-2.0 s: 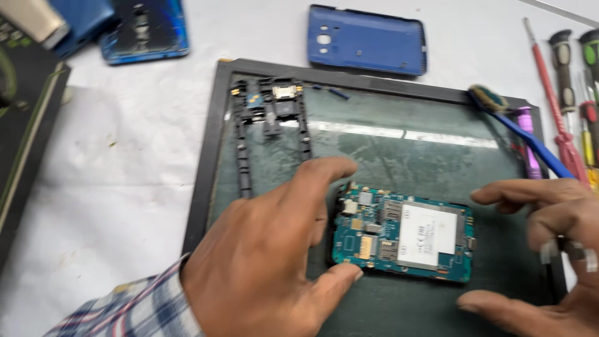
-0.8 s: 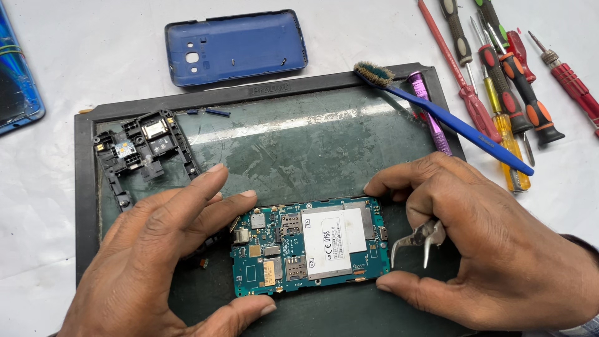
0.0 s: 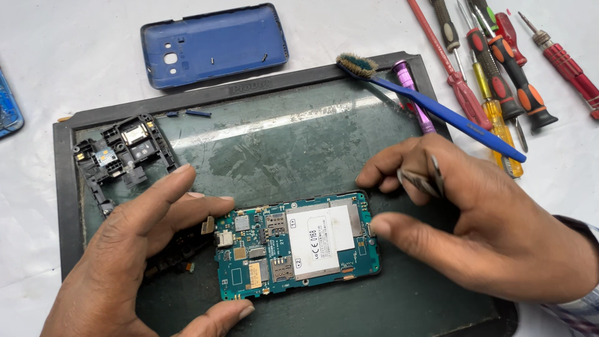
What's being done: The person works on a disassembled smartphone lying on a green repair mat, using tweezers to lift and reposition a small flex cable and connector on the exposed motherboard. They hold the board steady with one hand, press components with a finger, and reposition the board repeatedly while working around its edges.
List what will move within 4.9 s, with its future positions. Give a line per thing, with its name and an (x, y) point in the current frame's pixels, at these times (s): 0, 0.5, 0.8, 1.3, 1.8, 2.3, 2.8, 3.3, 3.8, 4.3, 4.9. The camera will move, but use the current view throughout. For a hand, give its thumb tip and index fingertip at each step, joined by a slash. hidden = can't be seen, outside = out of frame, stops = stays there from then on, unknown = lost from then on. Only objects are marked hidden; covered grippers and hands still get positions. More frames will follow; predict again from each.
opened smartphone with exposed green motherboard: (297, 246) (300, 250) (302, 250) (297, 262) (299, 262) (296, 261) (294, 261) (289, 261) (293, 266) (301, 267) (307, 258)
curved metal tweezers: (423, 181) (417, 182) (445, 170) (445, 250) (501, 231) (492, 232) (480, 236) (473, 230) (469, 168) (460, 170) (461, 169)
black plastic phone midframe: (139, 194) (139, 194) (139, 194) (139, 194) (139, 194) (139, 194) (139, 194) (139, 194) (145, 206) (146, 213) (146, 213)
left hand: (240, 294)/(186, 172) (239, 305)/(182, 181) (241, 304)/(195, 184) (232, 304)/(187, 192) (222, 305)/(179, 192) (224, 312)/(180, 193) (226, 314)/(182, 199) (223, 311)/(173, 201) (212, 299)/(185, 211) (246, 315)/(213, 224) (269, 317)/(216, 214)
right hand: (383, 228)/(418, 203) (375, 237)/(374, 189) (386, 223)/(380, 184) (390, 316)/(410, 235) (395, 331)/(431, 240) (392, 329)/(422, 238) (388, 319)/(418, 238) (383, 316)/(411, 237) (381, 263)/(407, 218) (378, 257)/(415, 221) (392, 242)/(433, 218)

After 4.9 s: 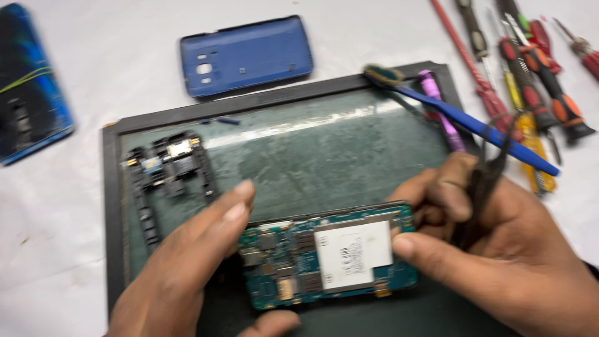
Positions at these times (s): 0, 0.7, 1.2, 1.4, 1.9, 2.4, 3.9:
opened smartphone with exposed green motherboard: (328, 256) (370, 228) (326, 250) (323, 249) (311, 257) (348, 258) (367, 270)
curved metal tweezers: (487, 178) (453, 159) (441, 153) (402, 177) (396, 179) (330, 203) (330, 203)
left hand: (289, 310)/(243, 210) (265, 279)/(289, 259) (263, 277)/(281, 264) (262, 278)/(283, 253) (257, 295)/(280, 245) (264, 331)/(297, 256) outside/(296, 224)
right hand: (413, 244)/(456, 222) (439, 197)/(467, 183) (452, 170)/(470, 168) (427, 183)/(431, 161) (423, 188)/(425, 151) (383, 306)/(372, 196) (404, 299)/(378, 208)

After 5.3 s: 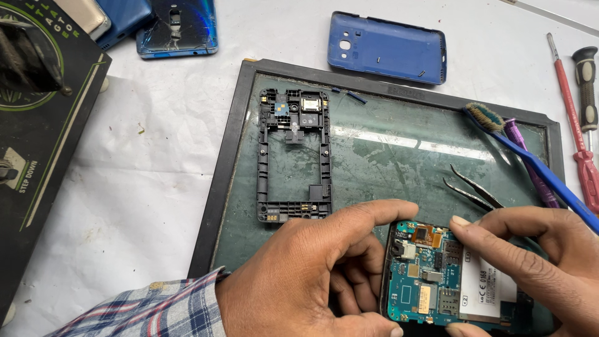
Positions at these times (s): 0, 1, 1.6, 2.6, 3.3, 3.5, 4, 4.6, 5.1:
opened smartphone with exposed green motherboard: (453, 275) (449, 276) (443, 263) (432, 246) (423, 263) (419, 265) (409, 248) (397, 247) (402, 249)
left hand: (393, 329)/(406, 206) (390, 331)/(407, 207) (380, 310)/(399, 198) (375, 285)/(371, 177) (380, 284)/(373, 193) (378, 279)/(371, 200) (358, 252)/(350, 181) (352, 252)/(341, 175) (355, 255)/(346, 177)
right hand: (456, 321)/(455, 231) (455, 320)/(445, 229) (445, 315)/(471, 216) (541, 236)/(509, 200) (475, 271)/(478, 234) (471, 275)/(477, 242) (515, 262)/(472, 235) (479, 276)/(468, 236) (480, 275)/(462, 232)

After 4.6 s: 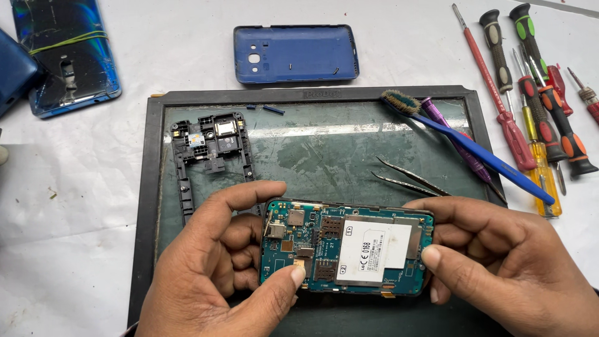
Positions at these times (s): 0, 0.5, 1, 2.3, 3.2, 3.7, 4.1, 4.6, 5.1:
opened smartphone with exposed green motherboard: (346, 248) (348, 250) (373, 277) (371, 287) (358, 241) (357, 242) (347, 225) (348, 226) (349, 235)
left hand: (290, 270)/(271, 191) (293, 272)/(276, 192) (322, 300)/(308, 219) (330, 283)/(328, 258) (287, 256)/(283, 205) (287, 258)/(283, 207) (276, 243)/(267, 199) (278, 247)/(267, 199) (302, 270)/(282, 206)
right hand: (434, 255)/(421, 216) (430, 256)/(412, 215) (411, 267)/(410, 244) (405, 275)/(406, 258) (453, 241)/(408, 212) (444, 233)/(412, 213) (436, 259)/(414, 208) (427, 261)/(411, 215) (429, 268)/(409, 213)

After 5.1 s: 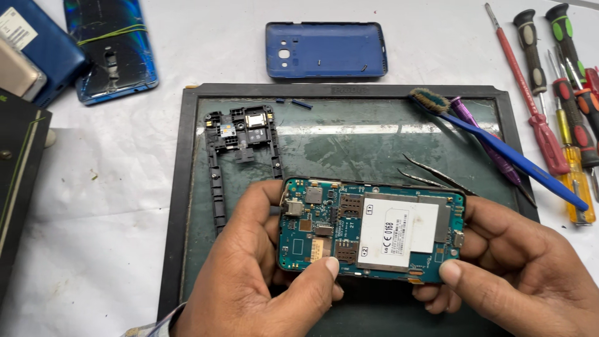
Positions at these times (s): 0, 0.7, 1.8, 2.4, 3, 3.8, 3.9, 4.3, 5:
opened smartphone with exposed green motherboard: (371, 231) (369, 233) (389, 279) (386, 289) (366, 288) (364, 292) (366, 294) (373, 294) (375, 297)
curved metal tweezers: (442, 180) (442, 180) (442, 180) (442, 180) (442, 180) (485, 198) (517, 222) (453, 240) (453, 241)
left hand: (327, 261)/(307, 198) (332, 259)/(320, 203) (354, 281)/(369, 270) (360, 296)/(356, 257) (348, 300)/(332, 199) (344, 285)/(329, 213) (350, 292)/(351, 223) (356, 291)/(355, 218) (357, 295)/(359, 220)
right hand: (452, 269)/(432, 213) (448, 272)/(433, 215) (462, 253)/(428, 224) (438, 272)/(417, 233) (447, 252)/(432, 208) (493, 215)/(508, 177) (474, 227)/(472, 188) (423, 259)/(417, 247) (424, 261)/(416, 251)

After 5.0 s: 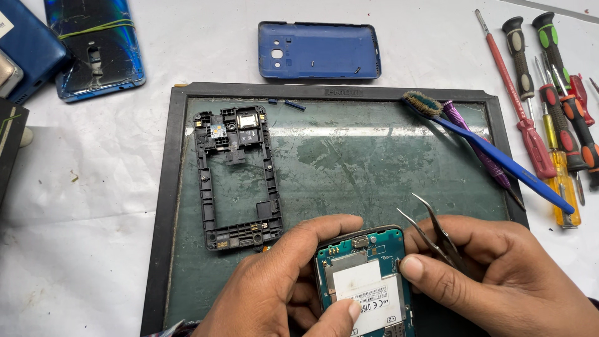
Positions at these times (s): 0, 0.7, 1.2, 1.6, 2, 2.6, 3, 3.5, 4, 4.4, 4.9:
opened smartphone with exposed green motherboard: (367, 301) (370, 305) (362, 302) (356, 279) (357, 278) (357, 280) (358, 276) (358, 278) (358, 278) (359, 281) (376, 302)
curved metal tweezers: (444, 243) (448, 245) (446, 228) (458, 257) (445, 266) (438, 275) (436, 278) (436, 272) (433, 277) (441, 258) (450, 251)
left hand: (349, 300)/(351, 223) (351, 303)/(353, 226) (346, 300)/(347, 235) (336, 288)/(329, 221) (336, 287)/(331, 207) (337, 286)/(335, 209) (335, 286)/(332, 205) (336, 287)/(333, 206) (337, 289)/(334, 207) (338, 290)/(337, 208) (359, 308)/(358, 222)
right hand: (415, 264)/(407, 254) (413, 271)/(412, 254) (441, 246)/(423, 227) (445, 265)/(464, 226) (435, 276)/(439, 241) (415, 276)/(409, 235) (413, 284)/(410, 241) (413, 280)/(409, 237) (415, 283)/(405, 244) (437, 268)/(427, 239) (423, 274)/(417, 254)

